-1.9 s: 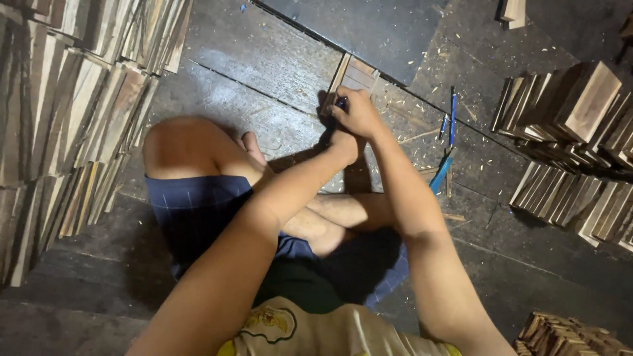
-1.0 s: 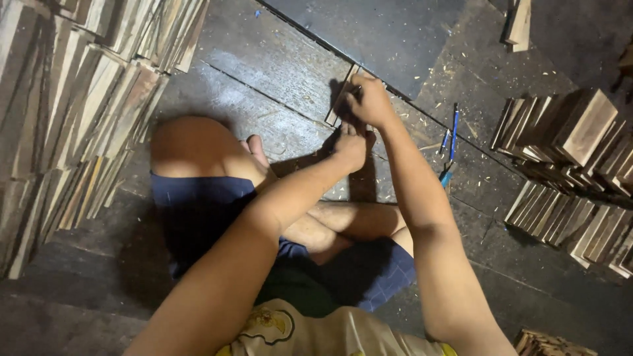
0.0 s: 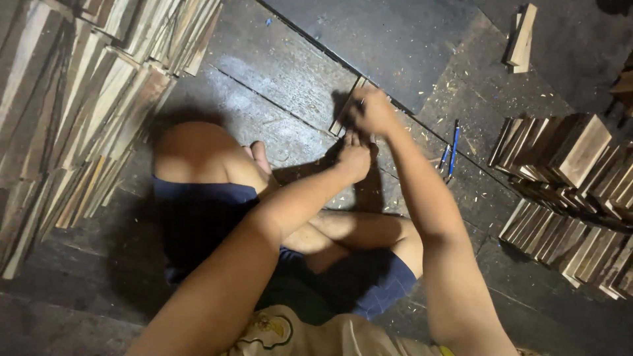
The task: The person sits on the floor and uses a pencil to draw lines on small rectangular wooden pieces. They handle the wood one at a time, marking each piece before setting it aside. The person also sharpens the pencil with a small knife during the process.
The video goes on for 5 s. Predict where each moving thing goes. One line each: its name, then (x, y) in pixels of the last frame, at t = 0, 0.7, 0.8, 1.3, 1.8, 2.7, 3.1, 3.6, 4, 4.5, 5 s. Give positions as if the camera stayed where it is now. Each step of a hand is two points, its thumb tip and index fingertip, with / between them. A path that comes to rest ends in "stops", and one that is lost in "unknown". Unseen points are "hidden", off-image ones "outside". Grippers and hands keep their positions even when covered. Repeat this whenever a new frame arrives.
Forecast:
blue pencil with black end: (359, 105) (358, 108) (377, 79) (352, 124) (396, 92) (398, 82) (398, 87) (402, 83) (407, 79) (412, 80) (407, 81)
rectangular wooden piece: (351, 105) (359, 101) (356, 111) (369, 102) (363, 106) (361, 103) (363, 105) stops
left hand: (364, 162)/(367, 144) (367, 164)/(361, 153) (362, 161)/(363, 136) (369, 162)/(364, 157) (369, 147)/(373, 141) (358, 143)/(367, 131) (357, 143)/(367, 134) (359, 144)/(369, 129) stops
right hand: (357, 110)/(354, 108) (349, 114)/(349, 111) (368, 82)/(371, 81) (341, 130)/(343, 128) (387, 87)/(394, 87) (387, 78)/(392, 82) (388, 82)/(393, 86) (391, 80)/(398, 85) (392, 79)/(398, 83) (401, 83)/(404, 86) (398, 84)/(402, 89)

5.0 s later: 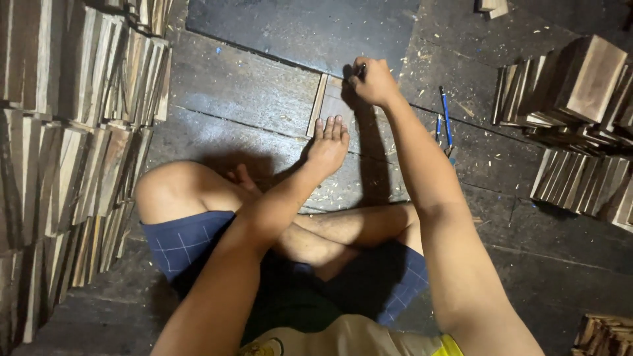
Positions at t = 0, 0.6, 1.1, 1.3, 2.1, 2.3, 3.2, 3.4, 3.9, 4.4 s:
blue pencil with black end: (360, 71) (359, 73) (395, 127) (362, 138) (382, 180) (400, 195) (406, 198) (385, 223) (364, 239) (380, 235)
rectangular wooden piece: (334, 105) (335, 106) (338, 107) (335, 110) (354, 151) (357, 176) (349, 195) (323, 211) outside hidden
clear plastic template: (336, 103) (337, 103) (337, 106) (318, 102) (267, 103) stops
left hand: (339, 144)/(344, 127) (339, 145)/(344, 127) (339, 138)/(339, 116) (322, 129)/(318, 107) (344, 152)/(341, 129) (346, 177)/(344, 152) (311, 255)/(306, 206) (279, 237)/(271, 205) outside unknown
right hand: (352, 77)/(357, 80) (357, 79)/(357, 80) (385, 124)/(385, 123) (347, 137)/(353, 132) (351, 175)/(367, 155) (374, 180)/(382, 166) (392, 186)/(393, 175) (364, 212)/(371, 196) (338, 230)/(349, 226) (404, 214)/(379, 208)

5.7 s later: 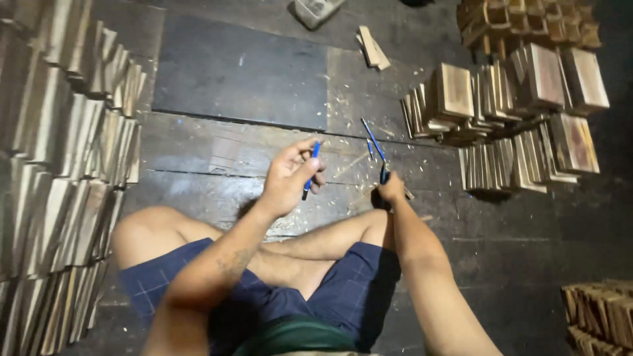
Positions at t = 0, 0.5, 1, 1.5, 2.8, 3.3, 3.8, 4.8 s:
blue pencil with black end: (312, 168) (315, 172) (316, 186) (320, 179) (311, 177) (309, 177) (315, 172) (310, 176)
small knife with teal handle: (384, 175) (362, 183) (323, 190) (317, 190) (318, 183) (318, 176) (320, 179) (322, 174)
left hand: (317, 160)/(319, 140) (317, 172)/(322, 153) (315, 192)/(321, 174) (315, 192)/(318, 185) (309, 182)/(316, 168) (313, 181)/(313, 178) (312, 182)/(312, 182) (309, 179)/(312, 175)
right hand: (380, 185)/(388, 176) (372, 185)/(362, 165) (330, 198)/(332, 164) (324, 196)/(322, 163) (323, 185)/(321, 151) (322, 185)/(318, 155) (319, 187)/(316, 160) (326, 178)/(321, 152)

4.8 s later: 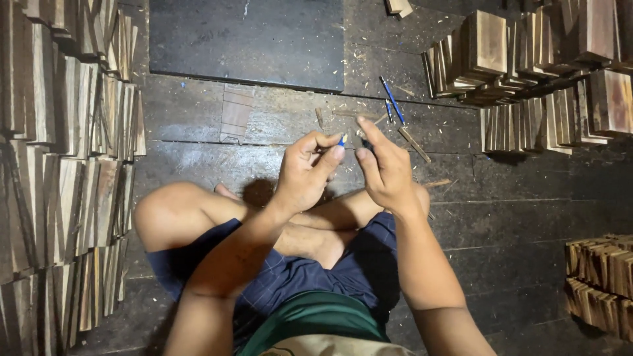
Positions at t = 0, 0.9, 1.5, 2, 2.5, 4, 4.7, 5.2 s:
small knife with teal handle: (365, 146) (356, 151) (356, 154) (355, 153) (353, 150) (354, 153) (356, 144) (353, 152)
right hand: (362, 148)/(356, 119) (353, 157)/(348, 129) (354, 160)/(353, 127) (353, 160)/(349, 127) (348, 154)/(341, 126) (352, 159)/(349, 126) (358, 147)/(350, 122) (349, 157)/(346, 125)

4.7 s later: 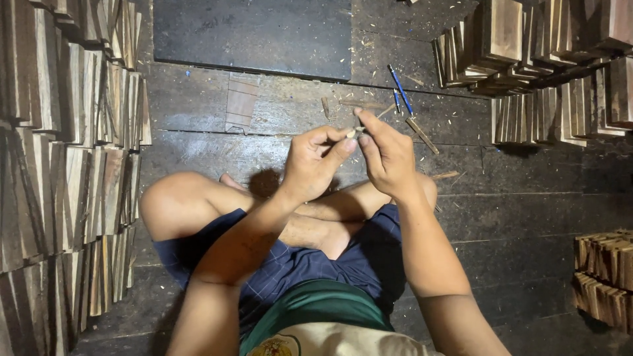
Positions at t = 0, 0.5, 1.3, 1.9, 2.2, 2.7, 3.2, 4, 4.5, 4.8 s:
blue pencil with black end: (351, 135) (347, 133) (347, 131) (345, 128) (344, 127) (346, 130) (346, 130) (338, 140) (344, 130) (349, 131)
left hand: (351, 141)/(352, 134) (346, 146)/(349, 129) (345, 140)/(346, 133) (341, 136)/(341, 131) (340, 134)/(340, 130) (342, 134)/(347, 123) (348, 137)/(349, 126) (342, 130)/(347, 117) (347, 136)/(349, 124) (347, 135)/(350, 128)
right hand: (365, 137)/(357, 110) (356, 147)/(353, 114) (353, 143)/(348, 112) (350, 139)/(344, 110) (348, 137)/(342, 111) (358, 144)/(356, 110) (351, 142)/(349, 110) (357, 142)/(356, 109) (353, 142)/(349, 110) (363, 133)/(353, 107)

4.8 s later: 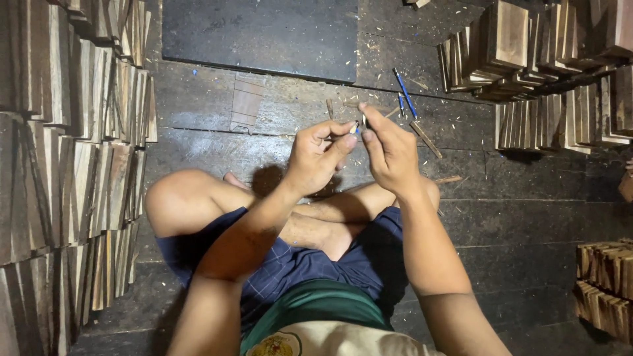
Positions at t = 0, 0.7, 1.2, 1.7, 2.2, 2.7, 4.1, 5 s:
blue pencil with black end: (353, 132) (349, 130) (341, 131) (347, 131) (334, 151) (345, 131) (322, 152) (347, 139)
small knife with teal handle: (365, 125) (359, 137) (362, 132) (359, 137) (360, 140) (359, 141) (392, 123) (431, 161)
left hand: (352, 136)/(354, 128) (350, 137)/(353, 125) (344, 130)/(347, 115) (348, 136)/(351, 122) (345, 131)/(349, 118) (348, 140)/(350, 126) (334, 120)/(339, 113) (328, 112)/(321, 115)
right hand: (367, 133)/(359, 108) (356, 144)/(352, 112) (364, 138)/(358, 108) (355, 144)/(353, 110) (358, 145)/(353, 109) (353, 146)/(350, 110) (383, 127)/(388, 108) (339, 170)/(338, 147)

